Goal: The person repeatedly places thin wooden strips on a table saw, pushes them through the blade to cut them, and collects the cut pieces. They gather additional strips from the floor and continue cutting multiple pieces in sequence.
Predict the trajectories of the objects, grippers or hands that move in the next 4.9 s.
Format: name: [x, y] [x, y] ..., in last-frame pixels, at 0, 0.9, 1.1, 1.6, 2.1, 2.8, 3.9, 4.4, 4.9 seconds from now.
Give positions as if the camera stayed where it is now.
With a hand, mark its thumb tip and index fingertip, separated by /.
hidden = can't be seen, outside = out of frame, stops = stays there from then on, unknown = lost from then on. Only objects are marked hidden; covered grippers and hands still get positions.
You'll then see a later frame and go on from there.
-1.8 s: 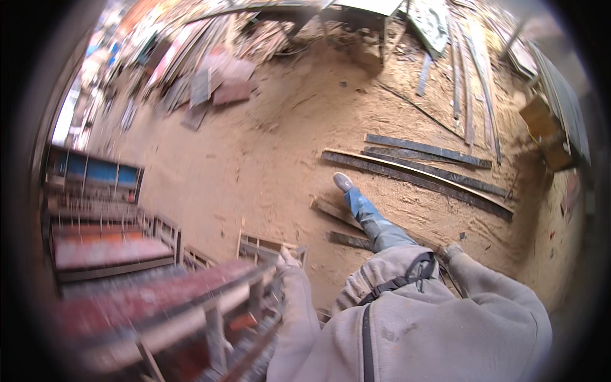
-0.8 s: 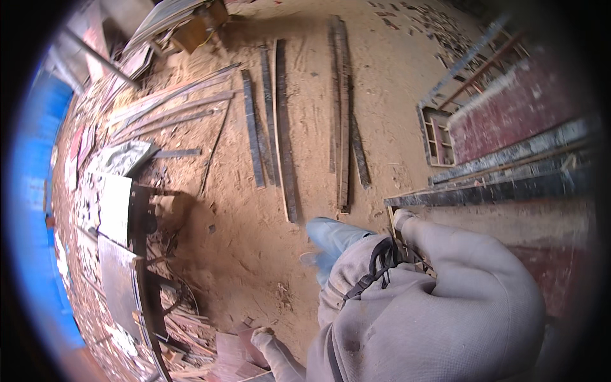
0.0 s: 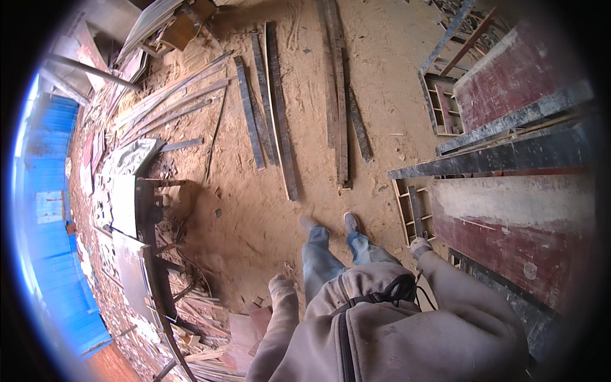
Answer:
bundle of thin wooden strips: [340, 86] [340, 86] [340, 86] [331, 138] [365, 131] [341, 131] [339, 113] [344, 108] [317, 116]
left hand: [289, 280]/[288, 280] [331, 235]/[332, 232] [336, 226]/[337, 223] [342, 210]/[342, 209] [342, 211]/[343, 210] [338, 210]/[339, 209] [343, 208]/[343, 209] [342, 207]/[342, 207] [326, 206]/[341, 203]
right hand: [414, 243]/[414, 245] [353, 206]/[365, 204] [350, 194]/[366, 189] [347, 192]/[361, 189] [388, 189]/[398, 183] [347, 169]/[360, 171] [354, 171]/[355, 170] [357, 168]/[360, 167] [330, 209]/[339, 204]

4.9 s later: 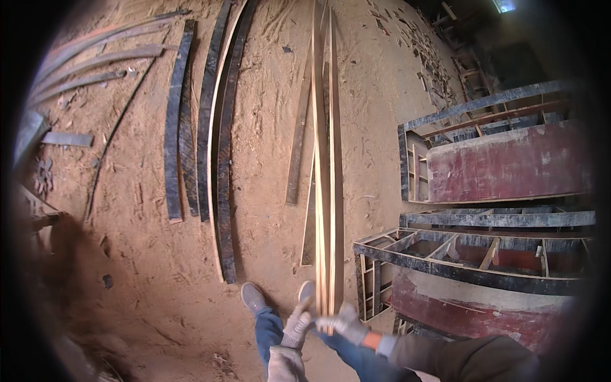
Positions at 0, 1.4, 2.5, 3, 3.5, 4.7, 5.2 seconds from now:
bundle of thin wooden strips: [328, 162] [307, 279] [290, 272] [214, 246] stops
dark worn wooden strip: hidden hidden hidden [301, 318] [303, 312] [251, 334] [182, 322]
long dark plywood strip: hidden hidden hidden [248, 244] [248, 244] [248, 244] [238, 267]
left hand: [305, 317]/[311, 299] outside outside outside outside outside outside
right hand: [316, 325]/[319, 308] [318, 248]/[299, 263] [285, 308]/[275, 301] [274, 248]/[285, 260] [289, 266]/[297, 272] [287, 239]/[285, 244] [241, 242]/[250, 242]

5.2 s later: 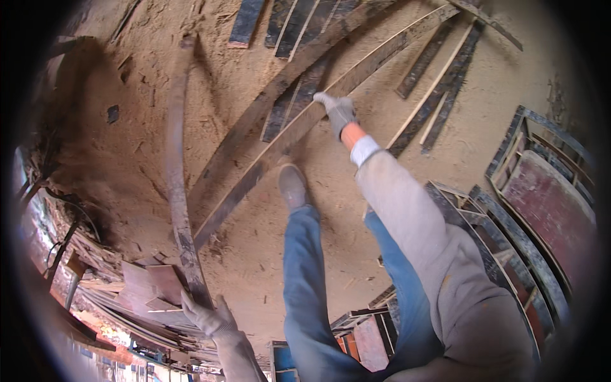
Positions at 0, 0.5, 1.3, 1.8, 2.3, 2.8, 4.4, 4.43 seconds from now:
bundle of thin wooden strips: [267, 98] [267, 98] [267, 98] [290, 97] [343, 117] [335, 115] [241, 174] [237, 189]
dark worn wooden strip: [177, 172] [158, 182] stops
long dark plywood strip: [310, 115] [352, 185] [306, 219] [295, 140] stops
left hand: [215, 298]/[182, 293] [264, 322]/[244, 304] [267, 298]/[240, 274] [254, 279]/[211, 258] [245, 284]/[235, 270] [191, 319]/[176, 289] [203, 295]/[197, 272] [203, 298]/[196, 276]
right hand: [313, 97]/[322, 103] [363, 173]/[356, 160] [367, 117]/[371, 140] [288, 79]/[313, 82] [302, 159]/[316, 154] [285, 148]/[288, 152] [412, 279]/[425, 267] [411, 295]/[423, 282]

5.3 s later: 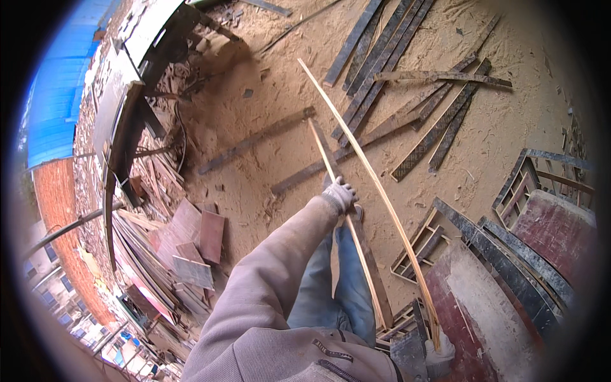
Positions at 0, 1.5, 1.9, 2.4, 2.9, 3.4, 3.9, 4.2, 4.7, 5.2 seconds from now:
bundle of thin wooden strips: [348, 212] [326, 208] [283, 216] [285, 203] [349, 188] [347, 167] [332, 193] [344, 200] [335, 202] [313, 190]
thin pale-edged wooden strip: [384, 196] [362, 243] hidden hidden hidden hidden hidden hidden hidden hidden
left hand: [345, 204]/[351, 200] [316, 185]/[317, 184] [277, 202]/[272, 203] [270, 210]/[277, 198] [319, 200]/[329, 201] [316, 184]/[324, 190] [309, 205]/[325, 192] [319, 201]/[332, 194] [316, 197]/[328, 190] [285, 192]/[295, 189]
right hand: [427, 343]/[441, 326] [451, 350]/[465, 333] [344, 248]/[356, 208] [335, 211]/[335, 198] [378, 177]/[374, 168] [368, 147]/[366, 144] [389, 198]/[392, 187] [385, 214]/[394, 205] [391, 226]/[398, 209] [342, 171]/[360, 165]

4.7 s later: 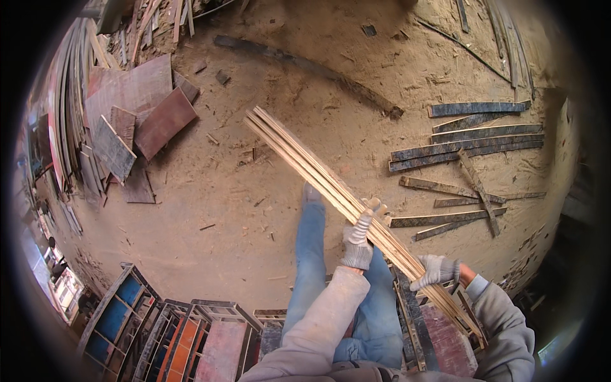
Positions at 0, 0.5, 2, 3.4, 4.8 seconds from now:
bundle of thin wooden strips: [368, 222] [352, 188] [360, 172] hidden hidden
left hand: [363, 208]/[366, 201] [318, 160]/[326, 164] [307, 178]/[338, 126] unknown
right hand: [409, 291]/[411, 271] [391, 195]/[398, 196] [489, 294]/[504, 259] [453, 228]/[446, 126] unknown

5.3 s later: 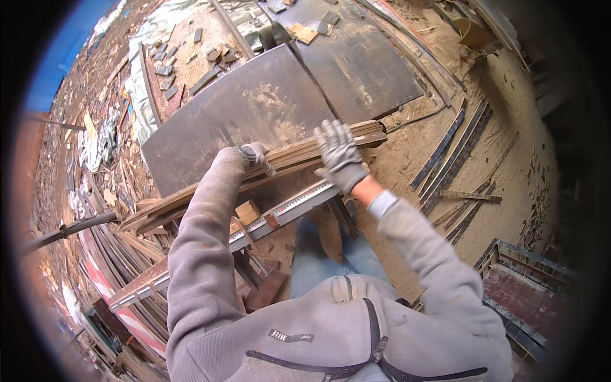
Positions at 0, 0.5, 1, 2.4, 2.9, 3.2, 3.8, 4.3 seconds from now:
bundle of thin wooden strips: [263, 170] [261, 182] [259, 174] [263, 171] [259, 174] [256, 164] [238, 127] [232, 117]
sliding saw table with ruler fence: [243, 129] [243, 129] [243, 129] [243, 129] [243, 129] [250, 123] [232, 94] [228, 86]
left hand: [276, 179]/[271, 163] [282, 184]/[266, 152] [272, 176]/[261, 146] [286, 180]/[266, 145] [288, 174]/[274, 147] [280, 169]/[270, 142] [259, 134]/[248, 108] [255, 125]/[245, 99]
right hand: [318, 171]/[319, 130] [336, 149]/[320, 121] [335, 138]/[317, 116] [340, 108]/[335, 104] [307, 157]/[297, 126] [305, 142]/[295, 128] [279, 107]/[273, 95] [277, 102]/[269, 89]

